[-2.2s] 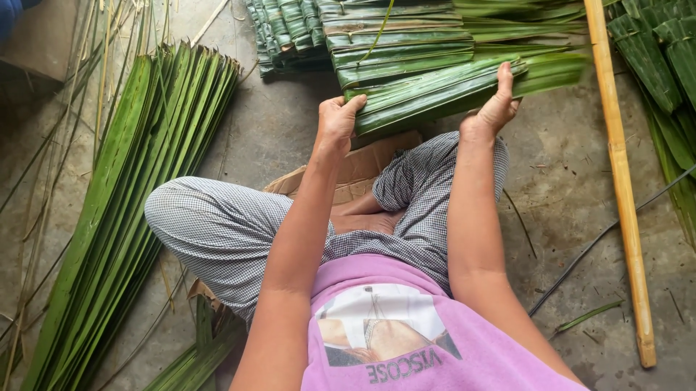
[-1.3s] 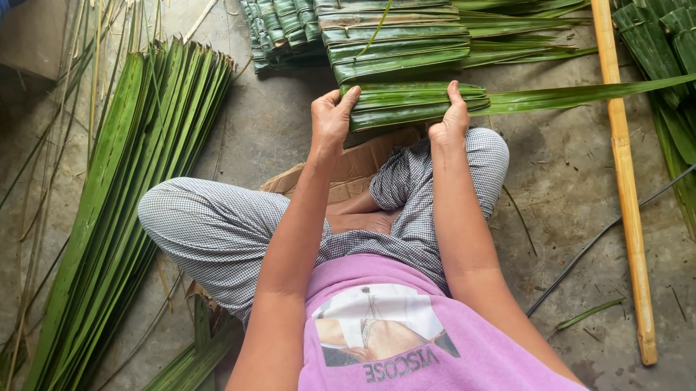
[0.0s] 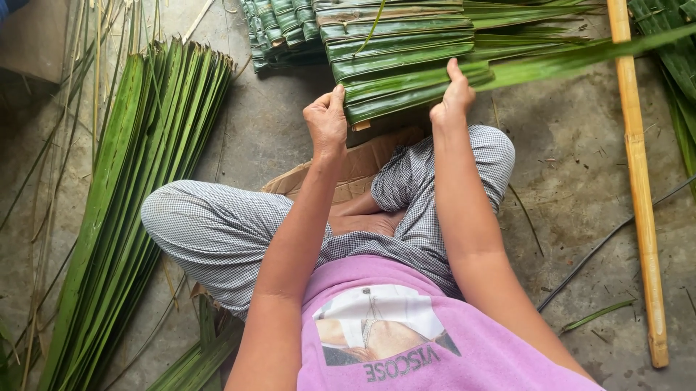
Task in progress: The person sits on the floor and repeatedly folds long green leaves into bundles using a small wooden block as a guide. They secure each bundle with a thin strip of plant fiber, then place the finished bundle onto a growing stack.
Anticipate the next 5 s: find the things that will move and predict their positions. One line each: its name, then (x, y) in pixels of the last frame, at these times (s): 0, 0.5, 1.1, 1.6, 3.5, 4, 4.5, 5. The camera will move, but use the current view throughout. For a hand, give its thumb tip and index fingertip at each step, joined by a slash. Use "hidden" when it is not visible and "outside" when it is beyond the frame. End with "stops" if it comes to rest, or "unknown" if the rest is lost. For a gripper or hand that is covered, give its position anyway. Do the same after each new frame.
stitched palm leaf panel on a wooden slat: (405, 37) (405, 37) (405, 37) (405, 37) (420, 48) stops
long green palm leaf: (420, 91) (427, 101) (428, 93) (426, 89) (430, 89) stops
thin plant fiber strip: (375, 22) (375, 22) (375, 22) (375, 22) (390, 27) (372, 52) (377, 60) (378, 69)
left hand: (339, 86)/(330, 117) (345, 92)/(350, 94) (346, 87)/(344, 114) (344, 82)/(341, 108) outside (370, 71)/(364, 72) (367, 67)/(356, 67) (369, 75)/(361, 71)
right hand: (450, 59)/(454, 74) (466, 73)/(467, 94) (462, 63)/(463, 81) (460, 57)/(454, 65) (378, 74)/(379, 87) (379, 77)/(380, 80) (378, 76)/(380, 77) (378, 79)/(381, 72)

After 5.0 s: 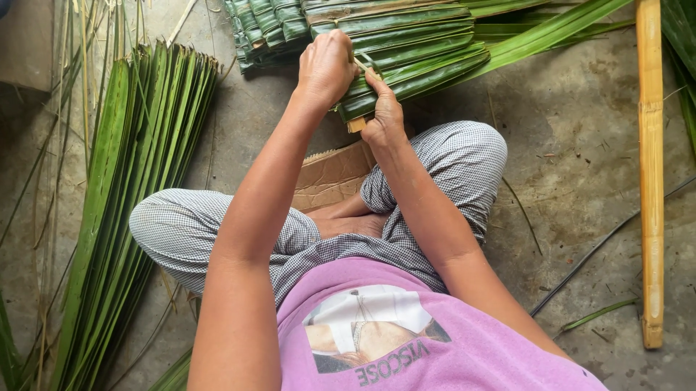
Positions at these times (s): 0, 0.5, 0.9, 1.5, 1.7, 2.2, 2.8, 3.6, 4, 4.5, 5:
thin plant fiber strip: (364, 62) (358, 45) (359, 46) (351, 60) (351, 60) (351, 62) (352, 59) (335, 103) (345, 61) (338, 62) (340, 135)
left hand: (355, 69)/(347, 65) (362, 65)/(353, 66) (356, 85)/(358, 75) (341, 123)/(342, 115) (326, 113)/(335, 93) (343, 106)/(354, 100) (355, 101)/(360, 106) (353, 101)/(353, 95) (360, 91)/(357, 88) (363, 74)/(368, 70) (416, 166)/(416, 165)
right hand: (364, 73)/(368, 65) (368, 68)/(369, 69) (369, 70)/(371, 71) (368, 70)/(371, 76) (368, 69)/(369, 75) (367, 69)/(369, 75) (364, 64)/(372, 83) (364, 66)/(371, 85) (368, 69)/(375, 87) (358, 65)/(362, 77) (362, 62)/(363, 69)

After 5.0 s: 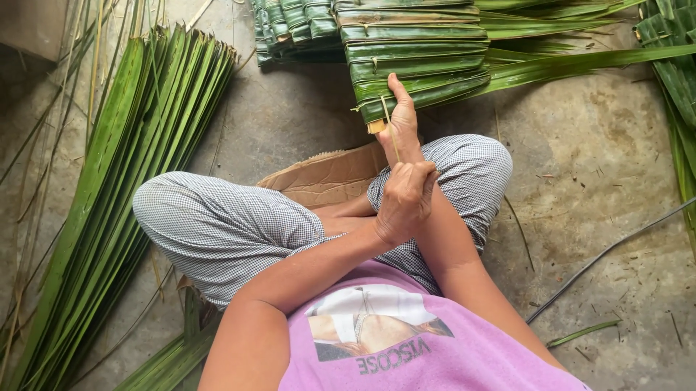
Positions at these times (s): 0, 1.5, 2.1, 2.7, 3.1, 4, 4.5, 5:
stitched palm leaf panel on a wooden slat: (422, 51) (421, 44) (429, 30) outside outside (398, 5) stops
long green palm leaf: (432, 92) (435, 87) (445, 83) (431, 38) (425, 30) (410, 45) stops
thin plant fiber strip: (390, 128) (339, 9) stops
left hand: (435, 172)/(435, 171) (366, 90)/(370, 62) (376, 25)/(368, 35) outside outside (169, 137)/(173, 132) (142, 142)/(148, 138) (128, 137)/(106, 129)
right hand: (385, 68)/(384, 75) (419, 88)/(374, 90) (375, 102)/(378, 98) (347, 58)/(349, 57) (345, 55)/(345, 51) (376, 96)/(375, 87) (382, 90)/(381, 84) (382, 87)/(380, 83)

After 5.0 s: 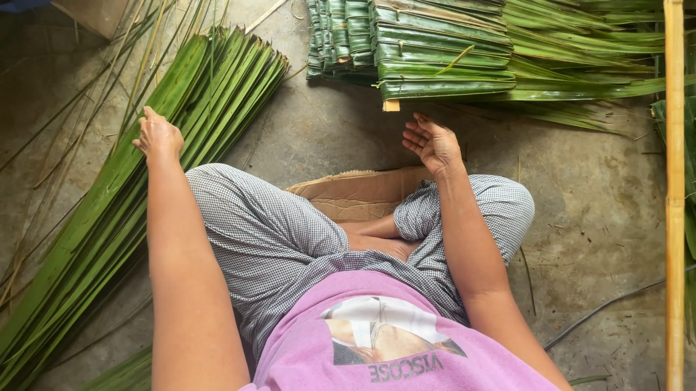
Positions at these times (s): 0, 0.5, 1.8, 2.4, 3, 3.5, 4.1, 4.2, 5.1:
long green palm leaf: hidden hidden hidden hidden (146, 164) (138, 176) (153, 137) (147, 112) (309, 80)
left hand: (164, 121)/(144, 110) (178, 129)/(153, 124) (181, 111)/(178, 98) (246, 118)/(230, 114) (214, 84)/(219, 87) (207, 84)/(208, 79) (188, 76)/(186, 72) (203, 73)/(200, 69) (396, 107)/(391, 72)
right hand: (418, 119)/(416, 114) (416, 118)/(414, 113) (416, 118)/(414, 113) (413, 120)/(412, 114) (391, 129)/(387, 125) (366, 143)/(363, 134) (368, 141)/(365, 136) (366, 141)/(363, 136) (474, 90)/(469, 99)

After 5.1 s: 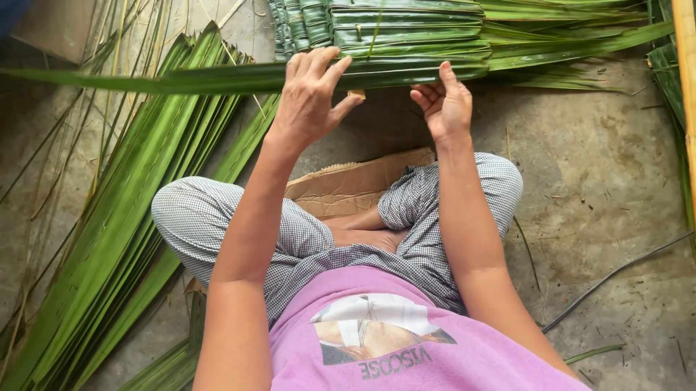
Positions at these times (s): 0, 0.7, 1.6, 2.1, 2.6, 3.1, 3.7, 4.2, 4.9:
long green palm leaf: (266, 78) (270, 102) (300, 101) (355, 93) (394, 88) (412, 85) (419, 87) (423, 87) (419, 109)
left hand: (360, 95)/(347, 58) (342, 101)/(346, 76) (344, 106)/(325, 87) (365, 93)/(339, 92) (356, 89)/(361, 100) (356, 83)/(359, 96) (356, 77)/(360, 89) (358, 80)/(362, 91) (367, 98)/(366, 99)
right hand: (443, 64)/(440, 75) (386, 84)/(378, 95) (379, 81)/(384, 95) (378, 85)/(381, 96) (376, 88)/(376, 98) (380, 94)/(374, 127) (484, 80)/(457, 93) (484, 73)/(459, 93) (445, 91)/(447, 103)

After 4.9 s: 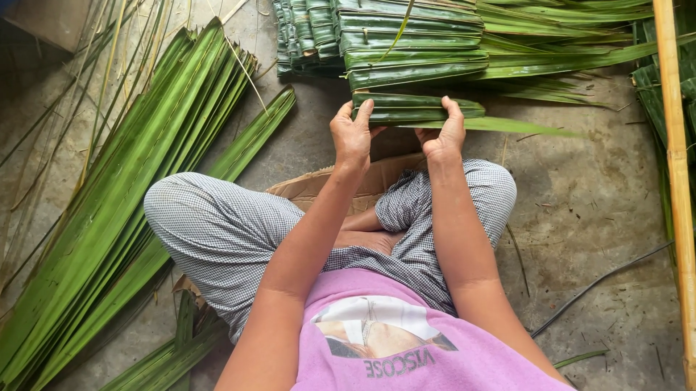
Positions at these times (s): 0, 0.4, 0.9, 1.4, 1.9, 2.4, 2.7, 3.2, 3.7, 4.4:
long green palm leaf: (419, 111) (415, 116) (413, 118) (414, 117) (414, 116) (418, 109) (420, 102) (422, 98) (423, 99) (420, 93)
left hand: (369, 97)/(368, 98) (368, 94)/(362, 86) (372, 93)/(365, 93) (364, 86)/(368, 100) (338, 87)/(367, 99) (357, 117)/(338, 80) (359, 115)/(350, 77) (358, 116)/(348, 82) (357, 113)/(348, 84) (358, 109)/(345, 80)
right hand: (444, 95)/(445, 107) (441, 107)/(442, 121) (438, 113)/(440, 127) (441, 112)/(443, 126) (443, 112)/(447, 124) (443, 104)/(445, 113) (444, 91)/(444, 99) (449, 82)/(437, 95) (451, 82)/(436, 100) (435, 74)/(425, 95)

